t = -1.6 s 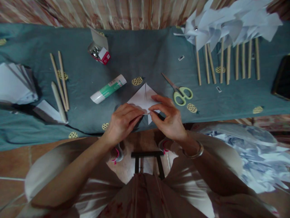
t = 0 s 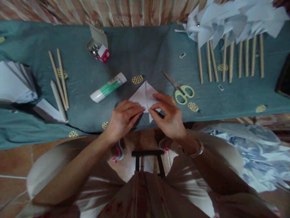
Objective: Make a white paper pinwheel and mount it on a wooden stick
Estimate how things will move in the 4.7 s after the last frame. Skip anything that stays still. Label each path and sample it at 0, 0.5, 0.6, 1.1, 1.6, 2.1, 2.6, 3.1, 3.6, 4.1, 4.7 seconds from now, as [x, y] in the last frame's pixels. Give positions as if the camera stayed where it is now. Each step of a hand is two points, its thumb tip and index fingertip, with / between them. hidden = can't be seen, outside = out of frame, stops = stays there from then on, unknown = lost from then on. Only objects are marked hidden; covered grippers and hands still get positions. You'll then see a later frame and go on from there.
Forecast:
left hand: [143, 113]/[146, 111] [143, 112]/[146, 110] [143, 112]/[146, 110] [143, 112]/[145, 110] [143, 113]/[145, 110] [143, 113]/[146, 109] [138, 110]/[142, 107] [147, 120]/[147, 117] [145, 123]/[146, 121] [145, 123]/[147, 122] [147, 125]/[152, 121]
right hand: [152, 110]/[150, 112] [152, 109]/[150, 112] [152, 109]/[150, 111] [154, 110]/[144, 107] [153, 112]/[143, 107] [162, 106]/[153, 94] [164, 107]/[157, 100] [163, 110]/[155, 106] [159, 117]/[157, 117] [158, 117]/[157, 118] [150, 113]/[150, 114]

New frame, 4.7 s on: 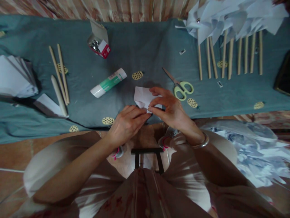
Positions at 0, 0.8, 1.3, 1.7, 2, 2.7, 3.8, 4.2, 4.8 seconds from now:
left hand: [146, 120]/[151, 116] [147, 119]/[150, 116] [148, 118]/[151, 116] [147, 117]/[151, 115] [147, 117]/[151, 115] [147, 117]/[151, 116] [147, 117]/[150, 115] [134, 107]/[138, 105] [145, 116]/[146, 113]
right hand: [149, 109]/[150, 109] [152, 111]/[152, 110] [152, 111]/[151, 112] [152, 111]/[150, 112] [152, 111]/[149, 112] [151, 111]/[144, 111] [162, 100]/[154, 93] [164, 101]/[156, 98] [159, 106]/[152, 106]

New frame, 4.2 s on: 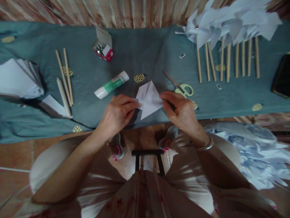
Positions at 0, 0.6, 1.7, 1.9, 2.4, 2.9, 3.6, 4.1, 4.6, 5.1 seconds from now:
left hand: [136, 108]/[140, 106] [146, 117]/[148, 114] [144, 120]/[144, 119] [144, 119]/[145, 116] [145, 120]/[148, 117] stops
right hand: [166, 102]/[158, 100] [161, 107]/[153, 107] [152, 111]/[150, 113] [150, 110]/[148, 112] [149, 108]/[148, 111] [148, 109]/[148, 109] [149, 109]/[146, 109] [148, 110]/[143, 108] [150, 111]/[143, 109] [148, 114]/[140, 108]

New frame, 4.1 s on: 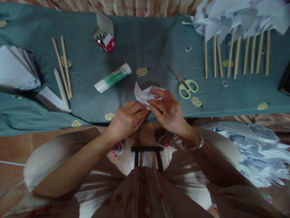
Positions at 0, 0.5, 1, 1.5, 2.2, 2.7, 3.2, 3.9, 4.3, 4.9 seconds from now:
left hand: [147, 115]/[149, 114] [147, 115]/[149, 114] [148, 114]/[148, 114] [147, 114]/[148, 112] [138, 105]/[141, 103] [140, 106]/[143, 104] [146, 113]/[149, 112] [146, 124]/[148, 122] [149, 140]/[151, 139] [145, 127]/[150, 124]
right hand: [150, 105]/[145, 104] [152, 106]/[145, 104] [150, 109]/[142, 103] [164, 100]/[158, 90] [165, 100]/[161, 98] [166, 103]/[162, 101] [164, 104]/[159, 104] [162, 107]/[158, 104] [162, 108]/[158, 105] [164, 106]/[158, 105]

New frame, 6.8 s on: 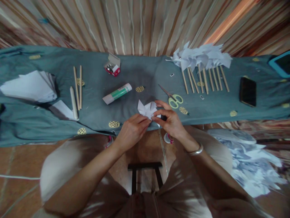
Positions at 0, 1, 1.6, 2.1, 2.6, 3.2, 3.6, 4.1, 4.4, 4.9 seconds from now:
right hand: [152, 118]/[152, 118] [153, 119]/[151, 118] [153, 118]/[151, 117] [152, 120]/[149, 118] [153, 121]/[148, 116] [156, 121]/[148, 117] [154, 117]/[148, 116] [158, 121]/[150, 116] stops

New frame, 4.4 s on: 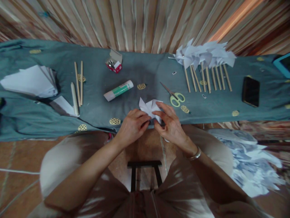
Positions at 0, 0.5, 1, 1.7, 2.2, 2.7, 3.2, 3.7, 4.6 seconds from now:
white paper folded into a pinwheel: [150, 110] [150, 110] [150, 110] [148, 109] [146, 101] [144, 101] [145, 98] stops
left hand: [149, 121]/[152, 119] [150, 121]/[152, 119] [140, 110]/[142, 108] [141, 106]/[135, 93] [148, 105]/[145, 104] [147, 104]/[144, 105] [147, 101]/[145, 101] stops
right hand: [156, 120]/[151, 114] [157, 119]/[154, 113] [157, 118]/[156, 112] [157, 110]/[158, 100] [154, 103]/[157, 91] [155, 104]/[157, 92] [151, 106]/[152, 104] [149, 105]/[151, 107] [148, 106]/[149, 107]

